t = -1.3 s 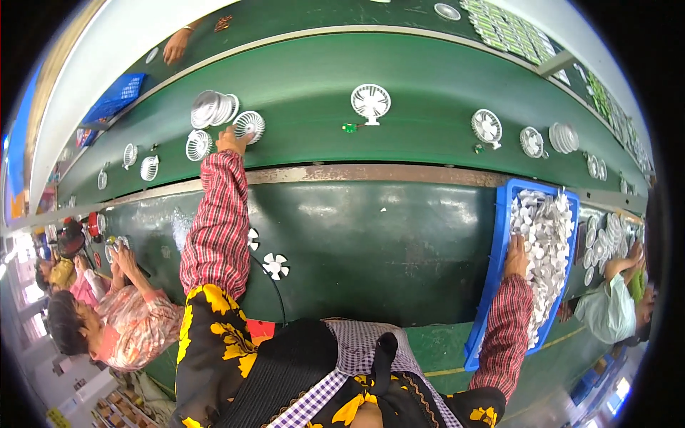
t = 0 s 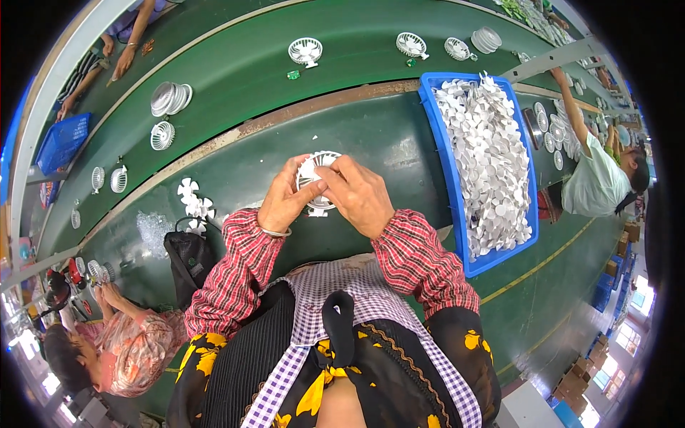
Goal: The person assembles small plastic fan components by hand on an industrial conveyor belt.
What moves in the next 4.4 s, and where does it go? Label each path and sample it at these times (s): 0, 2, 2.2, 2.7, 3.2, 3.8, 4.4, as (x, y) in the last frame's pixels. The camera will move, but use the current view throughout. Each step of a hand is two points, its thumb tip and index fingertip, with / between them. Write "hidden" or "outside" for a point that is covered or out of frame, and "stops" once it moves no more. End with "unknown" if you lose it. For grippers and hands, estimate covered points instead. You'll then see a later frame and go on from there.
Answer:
white fan housing: (319, 180) (312, 54) stops
white fan housing: (162, 135) (162, 135) (196, 119) (233, 116) (309, 156) (315, 170) (305, 165)
stack of white fan grilles: (171, 98) (193, 50) (255, 33) stops
white plastic fan blade: (315, 173) (312, 54) stops
white plastic fan blade: hidden hidden hidden (463, 120) (306, 148) (324, 167) (307, 153)
left hand: (323, 182)/(317, 159) (223, 89)/(210, 82) (204, 119)/(184, 120) (226, 118)/(228, 115) (304, 155)/(310, 146) (303, 173)/(298, 156) (300, 183)/(294, 169)
right hand: (328, 191)/(322, 171) (470, 170)/(482, 167) (478, 167)/(489, 165) (455, 137)/(467, 124) (325, 175)/(318, 151) (315, 180)/(326, 141) (305, 189)/(313, 166)

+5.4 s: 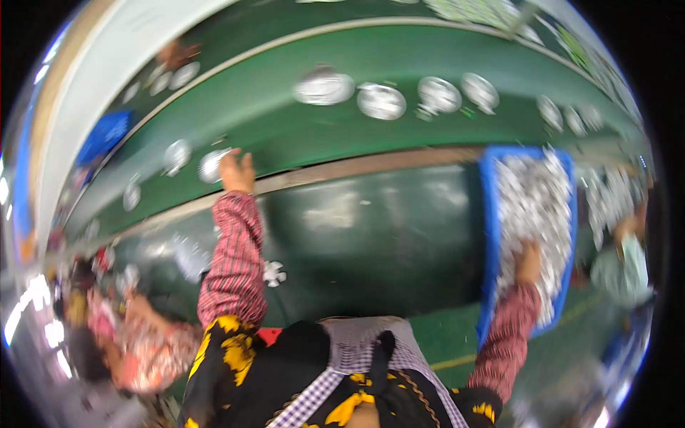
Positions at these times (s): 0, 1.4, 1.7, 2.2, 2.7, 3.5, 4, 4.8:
white fan housing: (214, 166) (299, 248) (335, 308) (353, 358) (352, 360) (343, 300) (327, 133) (346, 144)
white fan housing: (177, 156) (177, 156) (177, 156) (177, 156) (177, 156) (177, 156) (177, 156) (228, 145)
white plastic fan blade: hidden (414, 240) (412, 256) (351, 336) (352, 342) (344, 294) (337, 135) (346, 144)
left hand: (247, 157)/(237, 151) (268, 209)/(304, 194) (315, 238)/(336, 228) (346, 278)/(352, 253) (357, 272)/(349, 251) (349, 268)/(343, 252) (291, 128)/(288, 126) (222, 149)/(212, 148)
right hand: (516, 254)/(522, 241) (423, 233)/(416, 217) (416, 241)/(418, 228) (362, 286)/(363, 271) (360, 288)/(370, 271) (348, 274)/(357, 253) (431, 219)/(444, 206) (496, 216)/(506, 217)

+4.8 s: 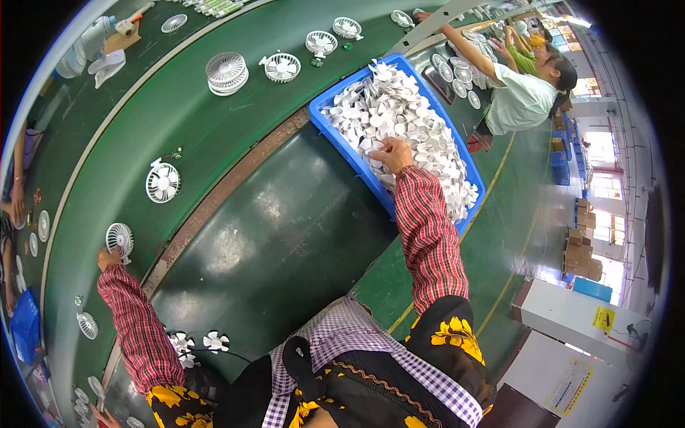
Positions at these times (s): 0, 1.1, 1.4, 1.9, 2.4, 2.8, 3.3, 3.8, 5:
white fan housing: (119, 240) (198, 365) (240, 409) outside outside outside (268, 397) (188, 257) (170, 195)
white fan housing: (88, 325) (88, 325) (88, 325) (88, 325) (88, 325) (88, 325) (88, 325) (88, 325) (126, 252)
white plastic fan blade: hidden (288, 216) (285, 221) (277, 332) (271, 401) (272, 385) (266, 373) (193, 249) (170, 195)
white plastic fan blade: hidden (306, 233) (304, 237) (304, 237) (304, 237) (304, 237) (304, 237) (304, 237) (287, 251)
left hand: (118, 246)/(110, 250) (199, 282)/(196, 265) (223, 297)/(221, 283) (230, 304)/(238, 285) (261, 305)/(246, 290) (261, 307)/(243, 293) (267, 308)/(248, 299) (207, 227)/(204, 219) (125, 250)/(125, 251)
right hand: (371, 155)/(382, 150) (303, 212)/(291, 195) (294, 206)/(285, 192) (286, 268)/(279, 252) (273, 311)/(260, 303) (272, 304)/(258, 270) (273, 310)/(261, 282) (277, 246)/(277, 219) (297, 259)/(283, 249)

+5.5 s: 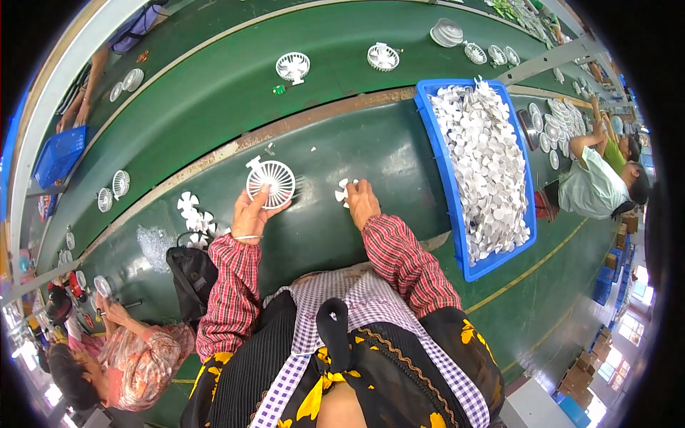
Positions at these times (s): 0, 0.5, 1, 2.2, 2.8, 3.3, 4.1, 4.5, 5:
white fan housing: (271, 184) (316, 247) (298, 238) (355, 90) (261, 71) stops
white fan housing: (121, 183) (121, 183) (121, 183) (121, 183) (121, 183) (121, 183) (163, 152) (177, 152) (195, 145)
white plastic fan blade: (347, 193) (309, 210) (299, 211) (333, 117) (259, 73) (263, 68) stops
handful of white fan blades: hidden hidden hidden hidden hidden (457, 165) (313, 162) (303, 191) (303, 191)
left hand: (263, 186)/(267, 176) (308, 216)/(301, 192) (307, 205)/(297, 191) (298, 150)/(290, 138) (227, 98)/(223, 105) (212, 140)/(213, 142) (168, 150)/(151, 143) (182, 142)/(166, 143) (197, 146)/(180, 145)
right hand: (350, 199)/(349, 188) (322, 217)/(316, 198) (315, 220)/(310, 196) (341, 170)/(348, 157) (454, 194)/(455, 158) (449, 175)/(453, 157) (336, 193)/(322, 175) (332, 182)/(327, 170) (323, 173)/(321, 158)

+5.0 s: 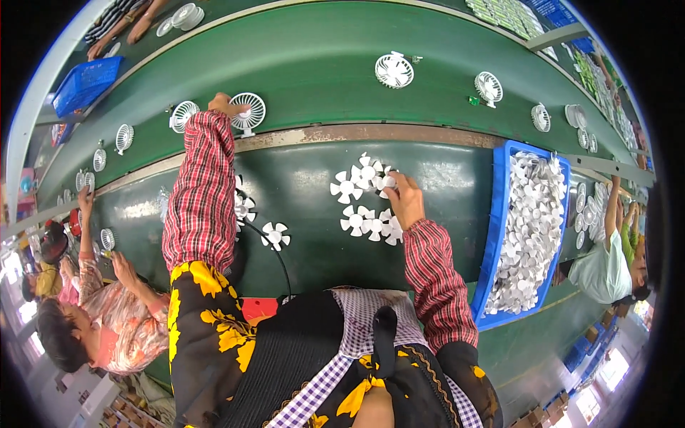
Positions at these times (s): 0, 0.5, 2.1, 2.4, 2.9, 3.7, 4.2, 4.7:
white fan housing: (246, 110) (359, 190) (459, 301) (461, 304) (386, 182) (456, 85) stops
white fan housing: (184, 117) (184, 117) (184, 117) (184, 117) (184, 117) (184, 117) (184, 117) (269, 94)
white plastic fan blade: (386, 182) (375, 197) (454, 297) (455, 299) (382, 182) (456, 85) stops
white plastic fan blade: hidden hidden hidden hidden hidden (365, 182) (374, 196) (388, 197)
left hand: (246, 109)/(225, 103) (331, 158)/(354, 167) (407, 264)/(409, 243) (394, 267)/(392, 246) (340, 173)/(331, 159) (326, 101)/(310, 78) (319, 76)/(305, 58) (267, 104)/(250, 84)
right hand: (386, 189)/(390, 173) (377, 207)/(383, 185) (404, 272)/(417, 254) (391, 274)/(403, 255) (357, 204)/(365, 184) (362, 197)/(359, 183) (364, 209)/(365, 192) (379, 211)/(383, 193)

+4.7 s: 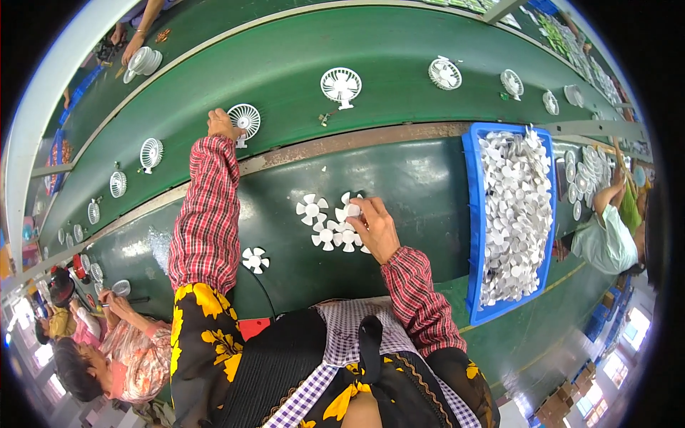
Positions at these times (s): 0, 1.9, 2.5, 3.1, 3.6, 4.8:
white fan housing: (242, 121) (344, 267) (333, 138) (346, 88) stops
white fan housing: (151, 153) (151, 153) (151, 153) (188, 129) (230, 122) (339, 266)
white plastic fan blade: (351, 209) (343, 262) (332, 137) (346, 88) stops
white plastic fan blade: hidden hidden (371, 234) (362, 234) (360, 232) (335, 246)
left hand: (242, 130)/(224, 113) (345, 248)/(333, 227) (334, 132)/(324, 125) (205, 122)/(182, 116) (227, 127)/(218, 128) (334, 234)/(325, 209)
right hand: (353, 221)/(354, 204) (341, 255)/(350, 228) (367, 188)/(374, 173) (370, 243)/(366, 227) (360, 240)/(362, 221) (340, 249)/(356, 207)

